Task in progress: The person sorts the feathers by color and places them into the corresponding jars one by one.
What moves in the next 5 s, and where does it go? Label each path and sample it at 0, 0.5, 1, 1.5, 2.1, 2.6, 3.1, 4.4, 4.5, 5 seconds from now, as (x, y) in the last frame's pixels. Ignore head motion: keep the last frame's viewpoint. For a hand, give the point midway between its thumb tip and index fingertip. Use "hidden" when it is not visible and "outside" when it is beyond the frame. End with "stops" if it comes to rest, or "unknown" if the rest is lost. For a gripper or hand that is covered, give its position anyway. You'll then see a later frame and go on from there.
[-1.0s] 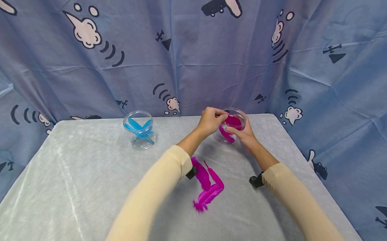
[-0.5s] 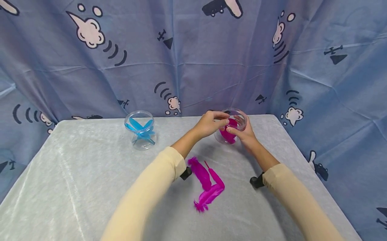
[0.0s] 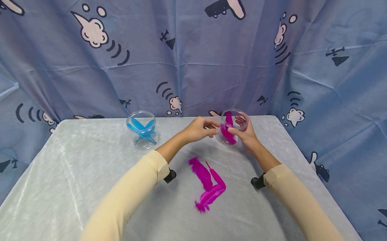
broad magenta feather: (202, 173) (202, 173) (202, 173) (203, 173) (204, 174) (203, 172) (212, 155) (229, 115) (230, 117) (233, 121)
left hand: (226, 129) (216, 146) (206, 156) (203, 161) (202, 161) (203, 160) (209, 144) (227, 106) (229, 108) (234, 112)

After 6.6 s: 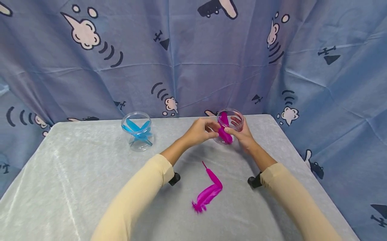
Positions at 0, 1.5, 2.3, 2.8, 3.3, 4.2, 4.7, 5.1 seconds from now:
slim magenta feather: (213, 177) (214, 177) (216, 170) (215, 157) (220, 135) (228, 115) (230, 124) (231, 127)
left hand: (225, 132) (212, 163) (211, 159) (209, 147) (212, 127) (226, 111) (231, 115) (233, 119)

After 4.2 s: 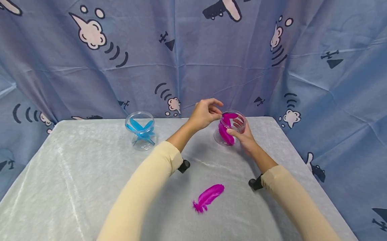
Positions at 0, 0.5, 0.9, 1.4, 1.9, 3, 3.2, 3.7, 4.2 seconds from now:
slim magenta feather: (230, 116) (232, 125) (234, 128) hidden hidden hidden hidden hidden hidden
fluffy magenta feather: (209, 196) (209, 196) (209, 196) (209, 196) (209, 196) (209, 196) (209, 196) (208, 196) (211, 184)
left hand: (229, 112) (233, 116) (235, 120) (238, 129) (230, 157) (224, 186) (224, 187) (223, 184) (225, 171)

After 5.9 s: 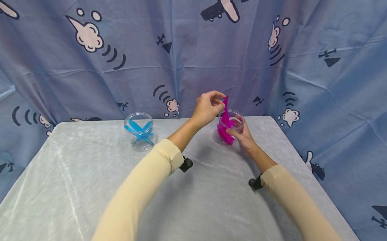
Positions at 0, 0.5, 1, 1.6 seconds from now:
fluffy magenta feather: (226, 114) (226, 121) (226, 127) (225, 130)
left hand: (232, 102) (230, 111) (231, 117) (233, 120)

